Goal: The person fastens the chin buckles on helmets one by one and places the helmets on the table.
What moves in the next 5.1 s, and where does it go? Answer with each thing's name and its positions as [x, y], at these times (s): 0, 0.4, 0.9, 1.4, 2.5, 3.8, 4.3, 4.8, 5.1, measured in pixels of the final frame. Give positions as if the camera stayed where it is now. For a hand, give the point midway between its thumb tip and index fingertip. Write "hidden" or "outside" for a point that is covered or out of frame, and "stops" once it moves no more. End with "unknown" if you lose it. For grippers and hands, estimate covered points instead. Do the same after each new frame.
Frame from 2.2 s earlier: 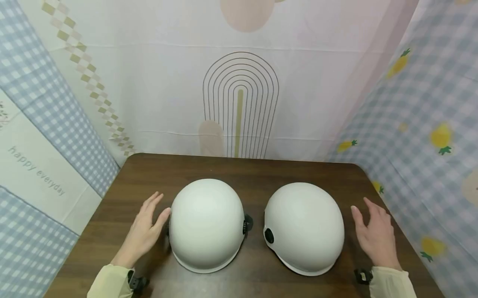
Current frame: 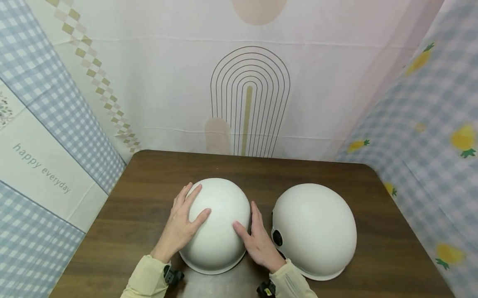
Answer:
left hand: [208, 198] [207, 197] [206, 198] [202, 195] [192, 190] [190, 191] [196, 192] stops

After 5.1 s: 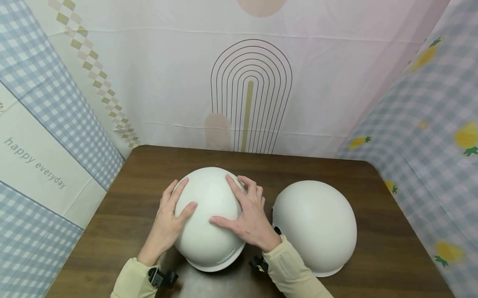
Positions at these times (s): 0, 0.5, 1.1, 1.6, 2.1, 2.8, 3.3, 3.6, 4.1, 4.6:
left hand: [194, 191] [190, 191] [187, 191] [186, 191] [187, 191] [180, 191] [180, 191] [178, 192] [185, 191] [186, 194]
right hand: [222, 197] [224, 194] [222, 194] [226, 190] [227, 189] [224, 188] [222, 187] stops

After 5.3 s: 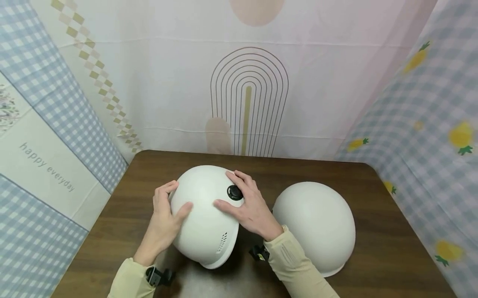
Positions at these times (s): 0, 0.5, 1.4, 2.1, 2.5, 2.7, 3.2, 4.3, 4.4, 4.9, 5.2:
left hand: [186, 194] [193, 190] [190, 191] [194, 192] [194, 193] [194, 193] [193, 194] [198, 192] [198, 192] [203, 190] [211, 189]

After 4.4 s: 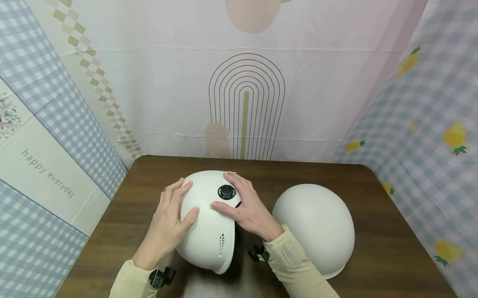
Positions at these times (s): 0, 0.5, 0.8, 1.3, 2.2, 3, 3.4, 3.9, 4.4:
left hand: [197, 195] [202, 193] [210, 192] [212, 193] [206, 197] [219, 193] [217, 193] [214, 197] [205, 198]
right hand: [220, 188] [221, 189] [219, 188] [222, 187] [217, 184] [215, 182] [214, 183] [223, 188] [217, 214]

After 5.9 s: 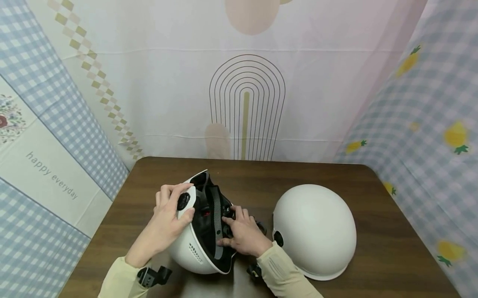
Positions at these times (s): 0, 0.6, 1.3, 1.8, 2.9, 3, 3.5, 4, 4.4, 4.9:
white helmet with chin strap: [201, 224] [203, 225] [205, 225] [208, 228] [208, 230] [208, 230] [211, 236] stops
left hand: [196, 197] [189, 199] [174, 207] [172, 218] [174, 217] [176, 218] [189, 221] [188, 224] [192, 222] [194, 221]
right hand: [221, 229] [227, 228] [231, 215] [234, 209] [233, 206] [235, 201] [261, 207] [256, 227] [258, 241] [271, 222]

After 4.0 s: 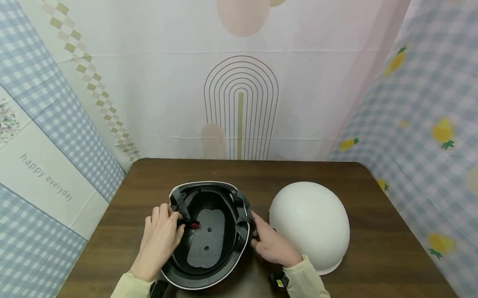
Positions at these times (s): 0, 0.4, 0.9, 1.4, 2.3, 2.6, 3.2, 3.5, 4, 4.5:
left hand: [184, 222] [188, 221] [190, 219] [184, 221] [186, 221] [185, 218] [186, 207] [184, 205] stops
right hand: [251, 224] [254, 238] [265, 218] [288, 206] [332, 193] [346, 195] [338, 194] [301, 195] [251, 191] [215, 196]

